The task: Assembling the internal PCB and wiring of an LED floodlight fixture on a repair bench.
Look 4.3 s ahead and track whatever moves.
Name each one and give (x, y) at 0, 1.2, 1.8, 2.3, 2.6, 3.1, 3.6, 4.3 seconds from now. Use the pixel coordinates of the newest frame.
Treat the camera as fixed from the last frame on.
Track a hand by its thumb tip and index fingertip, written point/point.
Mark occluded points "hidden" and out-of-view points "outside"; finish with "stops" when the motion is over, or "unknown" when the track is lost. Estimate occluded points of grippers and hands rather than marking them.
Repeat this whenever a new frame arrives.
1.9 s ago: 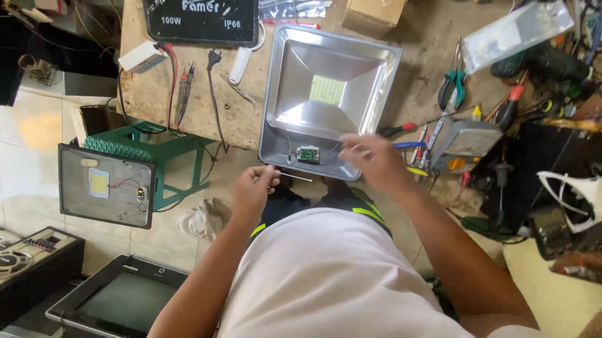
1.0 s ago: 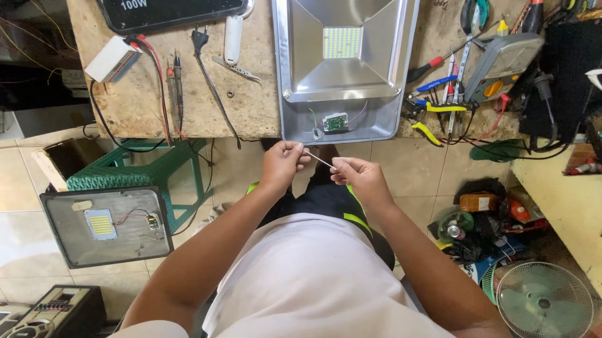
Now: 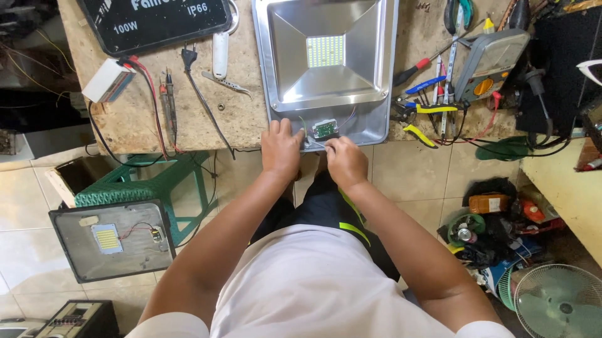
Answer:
left hand: (301, 135)/(303, 133) (307, 152)/(305, 150) (306, 146)/(308, 144) stops
right hand: (327, 150)/(325, 147) (313, 151)/(311, 143) stops

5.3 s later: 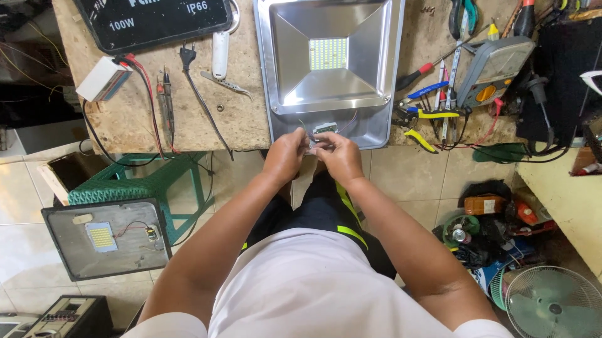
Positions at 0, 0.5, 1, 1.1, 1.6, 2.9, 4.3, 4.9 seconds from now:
right hand: (315, 151)/(313, 137) (316, 152)/(313, 142) (324, 155)/(333, 150) (329, 159)/(338, 155) (316, 155)/(316, 153) (324, 155)/(328, 154) (307, 165)/(309, 169) (313, 151)/(314, 148)

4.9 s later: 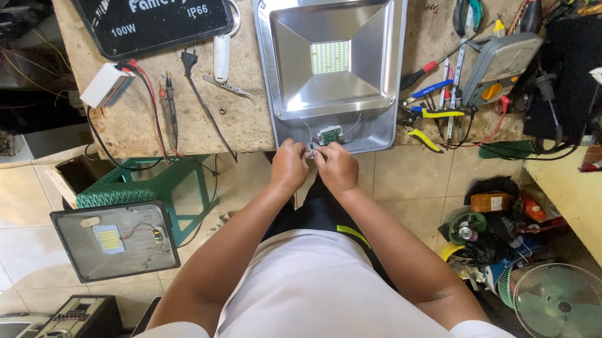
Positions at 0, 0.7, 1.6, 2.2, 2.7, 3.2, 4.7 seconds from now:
left hand: (308, 154)/(304, 155) (306, 154)/(305, 154) (303, 160)/(301, 163) (304, 158)/(302, 160) (309, 163)/(307, 144) (303, 147)/(304, 133) (312, 140)/(301, 134)
right hand: (315, 154)/(316, 151) (318, 154)/(318, 152) (315, 159)/(317, 167) (315, 159)/(315, 166) (315, 158)/(313, 161) (314, 158)/(313, 161) (322, 147)/(326, 153)

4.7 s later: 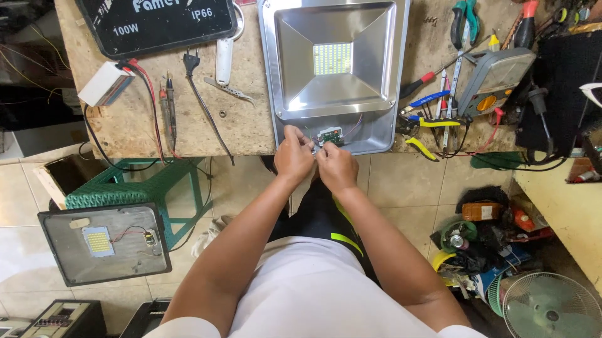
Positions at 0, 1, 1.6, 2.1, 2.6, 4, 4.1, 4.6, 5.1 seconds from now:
white zip tie: (315, 150) (315, 154) (312, 154) (313, 161) stops
left hand: (312, 144)/(301, 138) (314, 150)/(304, 138) (316, 147)/(304, 137) (312, 147)/(304, 138) (305, 164)/(303, 148) (309, 167)/(308, 156) (308, 187)/(305, 177) (337, 231)/(342, 221) (341, 234)/(343, 230)
right hand: (322, 152)/(325, 158) (321, 159)/(327, 163) (315, 162)/(317, 166) (311, 179)/(311, 176) (311, 164)/(312, 167) (318, 179)/(322, 173) (330, 191)/(332, 187) (380, 217)/(399, 201) (397, 206)/(416, 201)

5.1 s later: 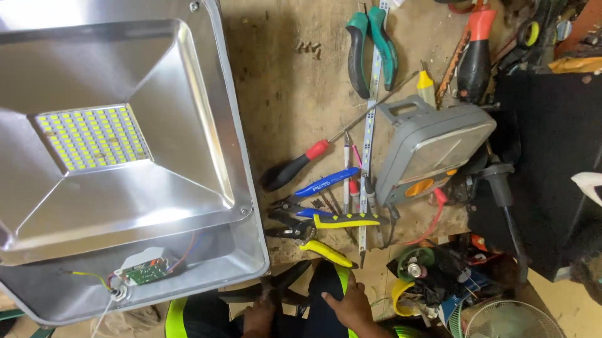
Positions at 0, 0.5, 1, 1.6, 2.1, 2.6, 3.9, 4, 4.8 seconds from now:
small green driver circuit board: (146, 271) (146, 271) (146, 271) (146, 271) (146, 271) (146, 271) (137, 314) (134, 314) hidden
left hand: (266, 310)/(270, 301) outside/(263, 328) (276, 300)/(292, 276) (184, 320)/(173, 319) (135, 332)/(124, 334) (127, 326)/outside (136, 320)/(97, 334) (136, 320)/(95, 336) outside
right hand: (324, 290)/(352, 272) (323, 262)/(350, 253) (325, 241)/(340, 236) (303, 268)/(315, 250) outside (125, 325)/(134, 313) outside outside (110, 303)/(120, 298)

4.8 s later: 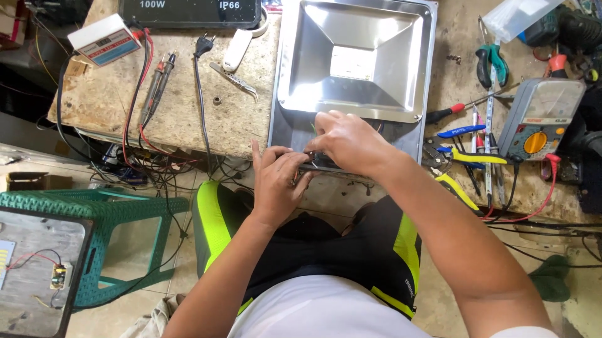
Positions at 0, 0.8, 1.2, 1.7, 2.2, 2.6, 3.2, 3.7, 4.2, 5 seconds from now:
left hand: (317, 172)/(309, 158) (312, 173)/(310, 159) (314, 173)/(311, 159) (313, 170)/(313, 159) (313, 174)/(315, 161) (316, 151)/(312, 151) (319, 147)/(311, 146) (319, 145)/(311, 146) stops
right hand: (318, 143)/(314, 153) (313, 147)/(316, 152) (315, 145)/(321, 151) (319, 143)/(317, 151) (320, 142)/(319, 145) (313, 170)/(317, 161) (317, 159)/(317, 159) (319, 163)/(319, 163) (315, 159)/(315, 159) (356, 149)/(349, 143)

